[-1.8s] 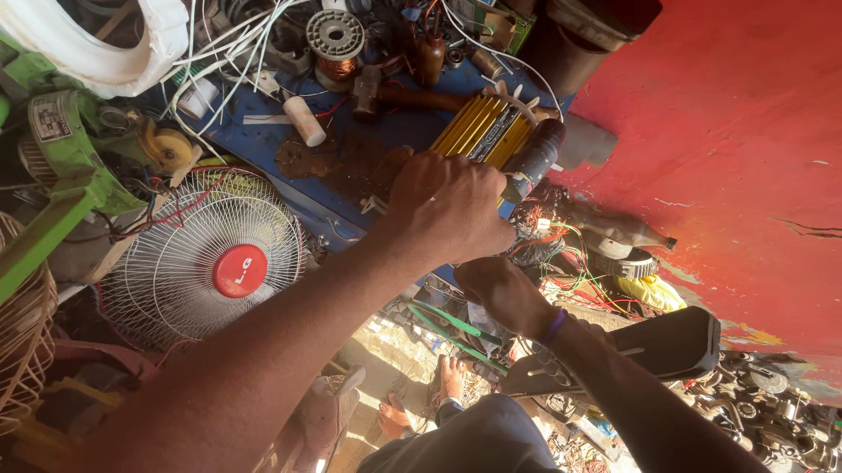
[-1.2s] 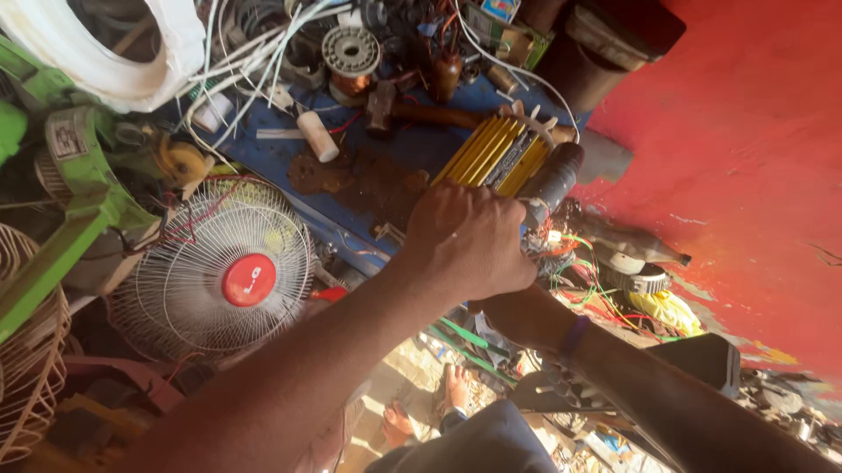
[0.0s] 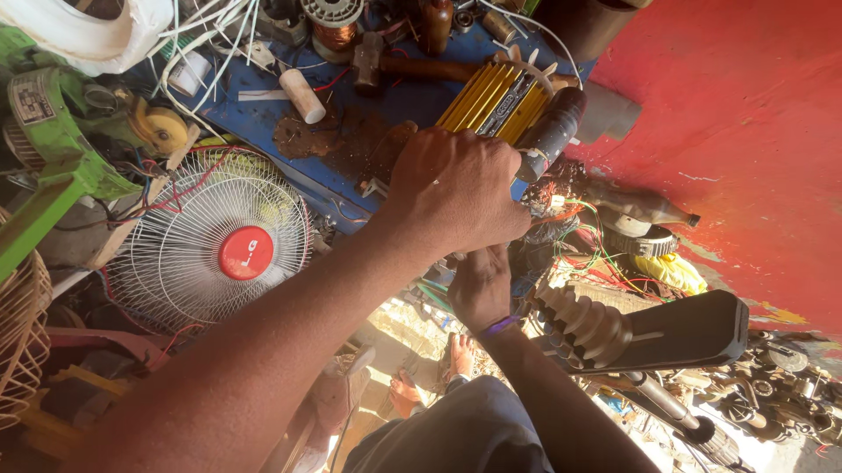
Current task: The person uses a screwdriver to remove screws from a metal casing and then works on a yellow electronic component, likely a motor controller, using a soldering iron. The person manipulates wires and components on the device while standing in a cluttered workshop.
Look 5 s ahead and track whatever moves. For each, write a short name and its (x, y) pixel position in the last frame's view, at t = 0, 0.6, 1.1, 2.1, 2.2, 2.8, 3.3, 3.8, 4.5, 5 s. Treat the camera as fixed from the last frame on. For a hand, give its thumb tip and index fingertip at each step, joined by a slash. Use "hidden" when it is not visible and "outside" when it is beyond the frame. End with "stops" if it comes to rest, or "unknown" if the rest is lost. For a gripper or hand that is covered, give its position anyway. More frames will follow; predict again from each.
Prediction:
right hand: (465, 257)/(456, 240) (465, 272)/(451, 260) (462, 276)/(453, 263) (475, 272)/(478, 269) (481, 278)/(489, 281) (477, 265)/(475, 253) (462, 258)/(457, 245) (460, 255)/(451, 258) (472, 264)/(467, 254) (485, 273)/(471, 255)

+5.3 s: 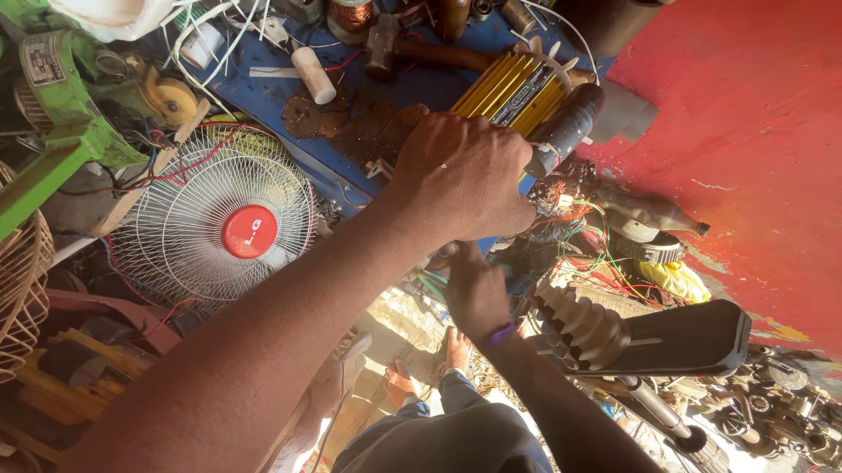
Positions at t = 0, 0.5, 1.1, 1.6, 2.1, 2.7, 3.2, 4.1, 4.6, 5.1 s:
yellow finned metal inverter casing: (508, 100) (508, 101) (513, 102) (510, 104) (510, 107) (513, 105) (521, 104) (525, 108) stops
right hand: (457, 255)/(452, 241) (455, 253)/(451, 244) (453, 261)/(451, 254) (462, 270)/(463, 261) (455, 265)/(450, 262) (447, 248)/(448, 251) (455, 243)/(444, 244) (468, 264)/(469, 262) (454, 254)/(463, 261) (454, 243)/(462, 254)

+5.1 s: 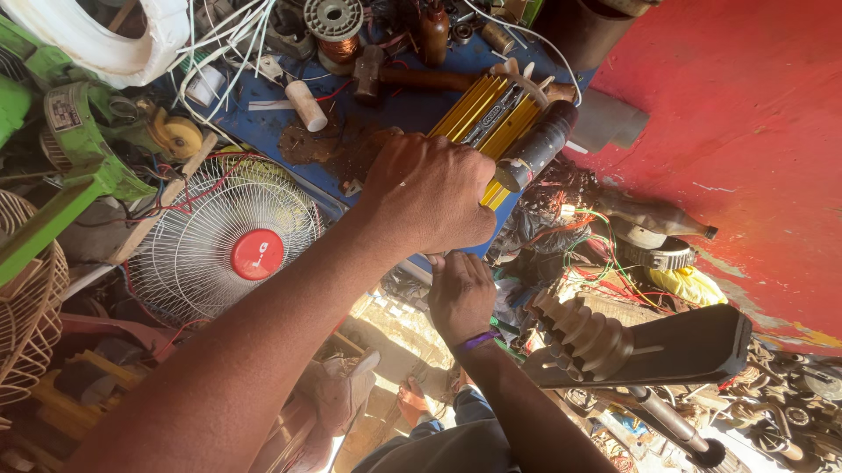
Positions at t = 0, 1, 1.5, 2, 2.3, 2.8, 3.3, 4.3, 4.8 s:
right hand: (436, 256)/(445, 266) (453, 275)/(455, 259) (455, 282)/(451, 276) (435, 263)/(437, 262) (431, 262)/(434, 262) (436, 252)/(429, 250) (450, 272)/(455, 271) (451, 279)/(451, 270) (454, 283)/(452, 280)

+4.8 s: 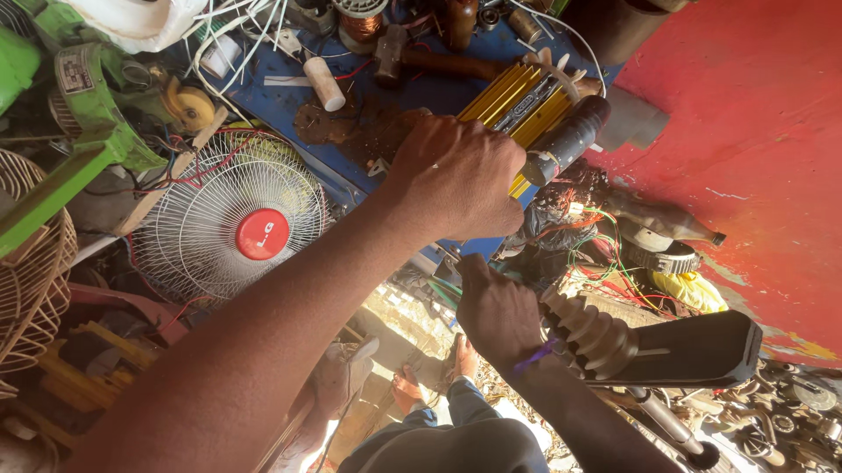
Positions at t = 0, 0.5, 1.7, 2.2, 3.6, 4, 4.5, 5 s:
right hand: (473, 275)/(470, 272) (452, 265)/(447, 251) (453, 263)/(453, 259) (458, 270)/(455, 261) (455, 268)/(447, 257) (456, 269)/(452, 263) (447, 261)/(445, 259) (465, 270)/(461, 259)

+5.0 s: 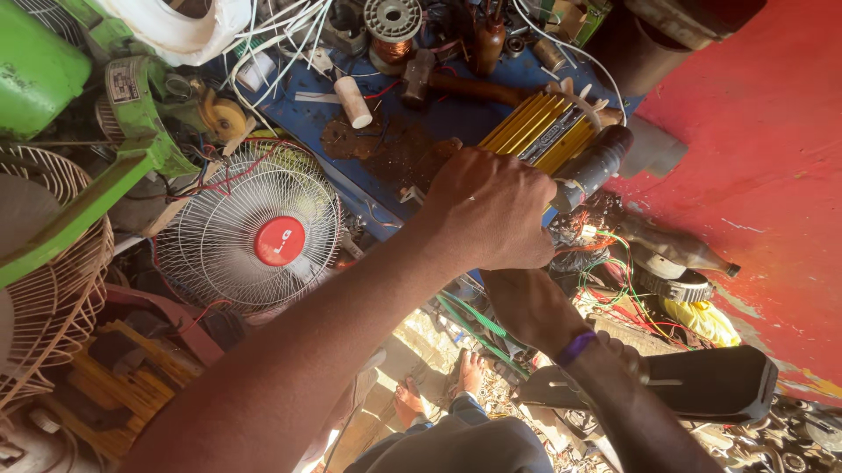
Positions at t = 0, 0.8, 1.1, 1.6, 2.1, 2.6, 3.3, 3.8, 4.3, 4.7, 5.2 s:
right hand: (484, 287)/(480, 276) (480, 277)/(482, 281) (473, 275)/(474, 279) (488, 274)/(489, 274) (485, 292)/(481, 283) (476, 282)/(480, 281) (480, 301)/(475, 295) (475, 282)/(471, 276) (469, 276)/(474, 280) (472, 273)/(467, 285) (490, 294)/(496, 293)

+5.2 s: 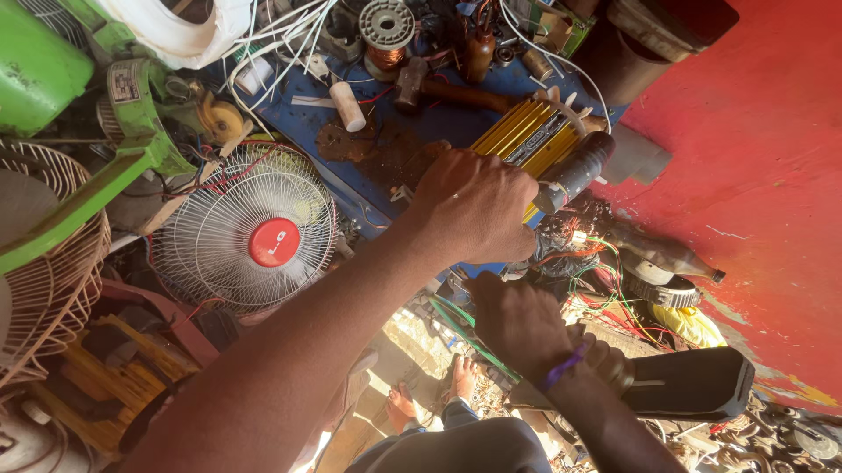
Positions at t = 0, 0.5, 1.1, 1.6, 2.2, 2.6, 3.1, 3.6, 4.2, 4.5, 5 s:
screwdriver: (464, 279) (460, 272) (454, 269) (472, 271) (456, 264) stops
right hand: (478, 292)/(484, 292) (465, 277)/(473, 288) (460, 271)/(467, 280) (483, 292)/(484, 289) (460, 274)/(468, 280) (476, 278)/(485, 280) (467, 277)/(476, 281) (474, 283)/(478, 275) (474, 282)/(473, 273) (467, 285)/(468, 274) (482, 285)/(483, 281)

